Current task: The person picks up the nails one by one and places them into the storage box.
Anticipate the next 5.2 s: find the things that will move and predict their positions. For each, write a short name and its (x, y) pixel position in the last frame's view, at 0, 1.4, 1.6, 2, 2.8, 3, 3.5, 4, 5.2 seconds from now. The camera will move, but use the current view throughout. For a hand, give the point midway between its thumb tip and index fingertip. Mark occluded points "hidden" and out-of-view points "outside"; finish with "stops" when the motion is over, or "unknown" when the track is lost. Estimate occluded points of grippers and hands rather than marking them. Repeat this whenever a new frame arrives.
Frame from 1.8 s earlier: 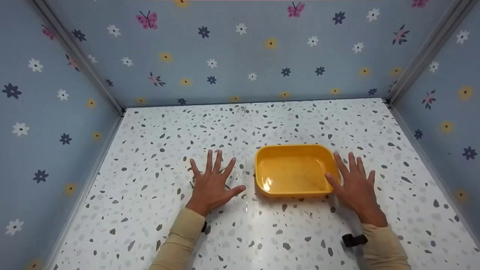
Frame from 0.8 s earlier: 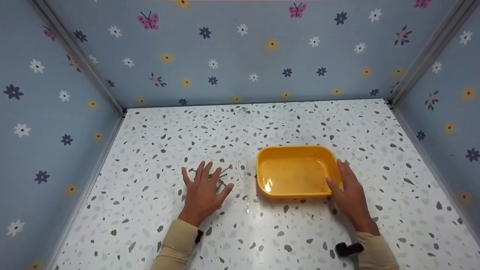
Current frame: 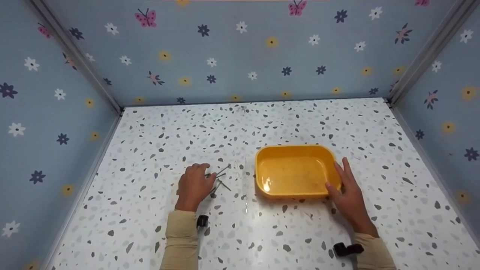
metal nail: (223, 170) (224, 168) (224, 164) (221, 162) (220, 160) (219, 158) (227, 159) (234, 162) (292, 171)
left hand: (207, 166) (213, 168) (214, 164) (213, 162) (214, 162) (212, 161) (225, 161) (231, 163) (282, 168)

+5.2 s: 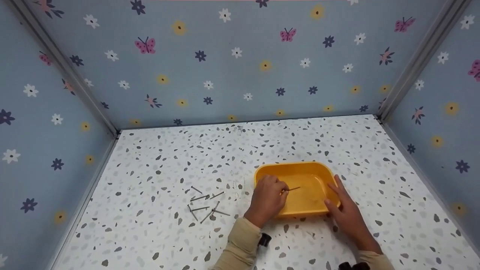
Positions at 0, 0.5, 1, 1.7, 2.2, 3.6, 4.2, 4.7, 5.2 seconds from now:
metal nail: (293, 189) (303, 197) (309, 199) (312, 210) stops
left hand: (282, 187) (290, 198) (296, 201) (300, 196) (303, 188) (267, 195) (243, 199) (217, 194) (213, 196)

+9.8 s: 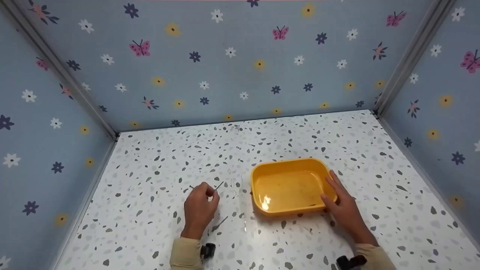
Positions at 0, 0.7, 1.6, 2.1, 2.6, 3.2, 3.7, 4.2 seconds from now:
metal nail: (218, 187) (221, 186) (238, 182) (252, 183) (261, 185) (278, 189) (289, 197) (295, 200)
left hand: (209, 189) (212, 184) (229, 182) (243, 184) (251, 185) (267, 188) (278, 192) (283, 195)

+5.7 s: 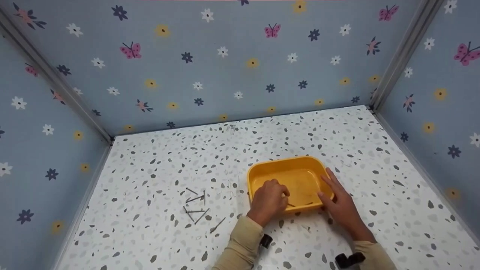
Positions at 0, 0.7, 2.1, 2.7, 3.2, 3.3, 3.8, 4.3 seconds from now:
left hand: (281, 193) (280, 187) (260, 179) (248, 184) (241, 188) (238, 189) (214, 189) (198, 195)

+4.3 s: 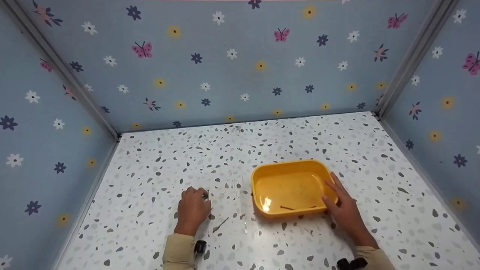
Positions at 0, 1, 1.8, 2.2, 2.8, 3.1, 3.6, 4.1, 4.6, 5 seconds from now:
metal nail: hidden (217, 202) (222, 200) (220, 196) (218, 197) (221, 198) (225, 198) (229, 196) (232, 192) (236, 190)
left hand: (202, 194) (204, 198) (208, 202) (207, 198) (210, 193) (213, 193) (218, 195) (221, 191) (225, 188) (229, 186)

